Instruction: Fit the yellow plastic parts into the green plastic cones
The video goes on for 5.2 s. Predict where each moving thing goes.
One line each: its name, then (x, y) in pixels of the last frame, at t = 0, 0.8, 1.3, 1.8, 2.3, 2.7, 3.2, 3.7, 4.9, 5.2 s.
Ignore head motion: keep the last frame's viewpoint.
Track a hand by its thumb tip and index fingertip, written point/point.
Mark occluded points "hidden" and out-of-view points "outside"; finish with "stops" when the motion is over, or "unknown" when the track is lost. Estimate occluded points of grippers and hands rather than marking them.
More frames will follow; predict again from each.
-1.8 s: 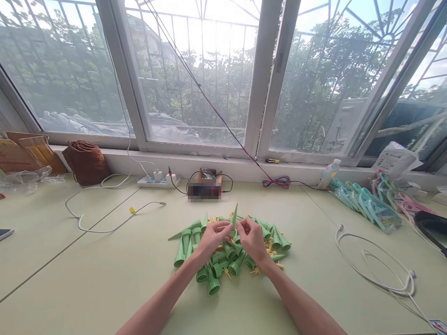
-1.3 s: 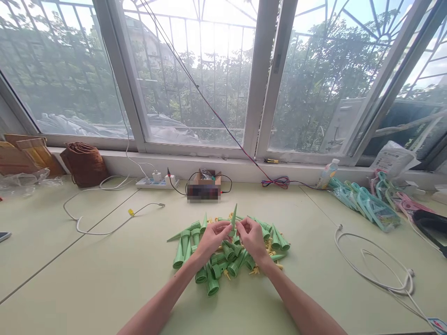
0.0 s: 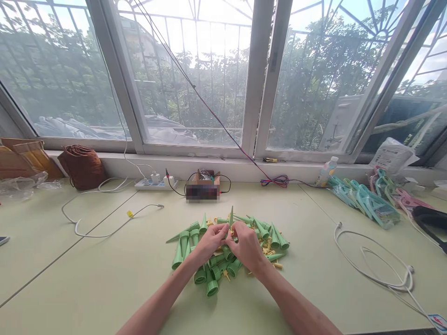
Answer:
green plastic cone: (231, 221) (227, 217) (215, 213) (211, 211) (212, 210) (212, 211) (213, 211) (214, 212) (219, 214) (219, 215)
small yellow plastic part: hidden hidden hidden hidden hidden hidden hidden (227, 231) (230, 223) (229, 222)
left hand: (231, 224)/(233, 239) (228, 220)/(230, 228) (220, 215)/(221, 219) (217, 213)/(217, 218) (217, 214)/(218, 220) (218, 214)/(218, 221) (219, 215)/(219, 221) (221, 215)/(220, 222) (225, 220)/(222, 224) (225, 219)/(223, 224)
right hand: (232, 233)/(232, 237) (229, 229)/(231, 225) (244, 219)/(242, 217) (230, 235)/(224, 228) (232, 232)/(227, 230) (227, 233)/(227, 237) (228, 235)/(229, 239) (230, 232)/(228, 232) (233, 227)/(228, 226) (233, 228)/(226, 226)

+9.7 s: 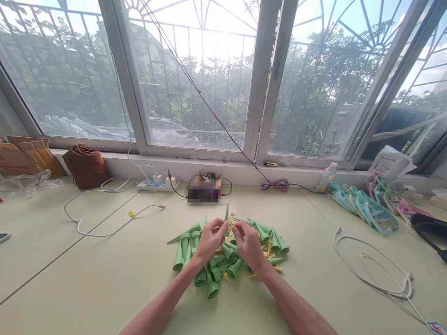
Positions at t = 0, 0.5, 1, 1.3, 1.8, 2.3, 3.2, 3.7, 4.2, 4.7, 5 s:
right hand: (235, 227)/(232, 232) (234, 228)/(232, 228) (235, 227)/(234, 235) (234, 228)/(232, 228) (234, 227)/(233, 234) (235, 227)/(235, 237) (236, 226)/(238, 239) (235, 228)/(232, 230) stops

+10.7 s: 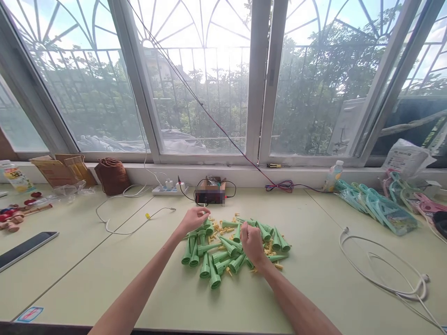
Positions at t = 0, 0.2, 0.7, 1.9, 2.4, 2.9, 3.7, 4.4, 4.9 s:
small yellow plastic part: hidden hidden hidden hidden hidden hidden (233, 222) (234, 221) (245, 212)

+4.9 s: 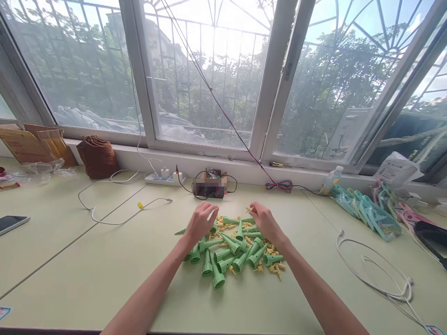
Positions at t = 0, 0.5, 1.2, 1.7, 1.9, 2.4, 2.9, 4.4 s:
green plastic cone: (240, 232) (239, 233) (239, 228) (244, 221) stops
small yellow plastic part: (249, 209) (255, 213) (253, 216) (250, 218) (249, 219) (249, 221) stops
left hand: (218, 210)/(221, 212) (245, 229)/(242, 227) (241, 226)/(240, 224) (245, 222)/(244, 219) (245, 224)/(246, 221) (244, 225)/(244, 224) (246, 224)/(243, 225) (248, 230)/(245, 227)
right hand: (252, 211)/(249, 211) (256, 217)/(255, 212) (254, 219)/(253, 215) (250, 221)/(251, 217) (250, 222)/(251, 218) (249, 223)/(250, 223) (250, 223)/(251, 223) (248, 226)/(247, 228)

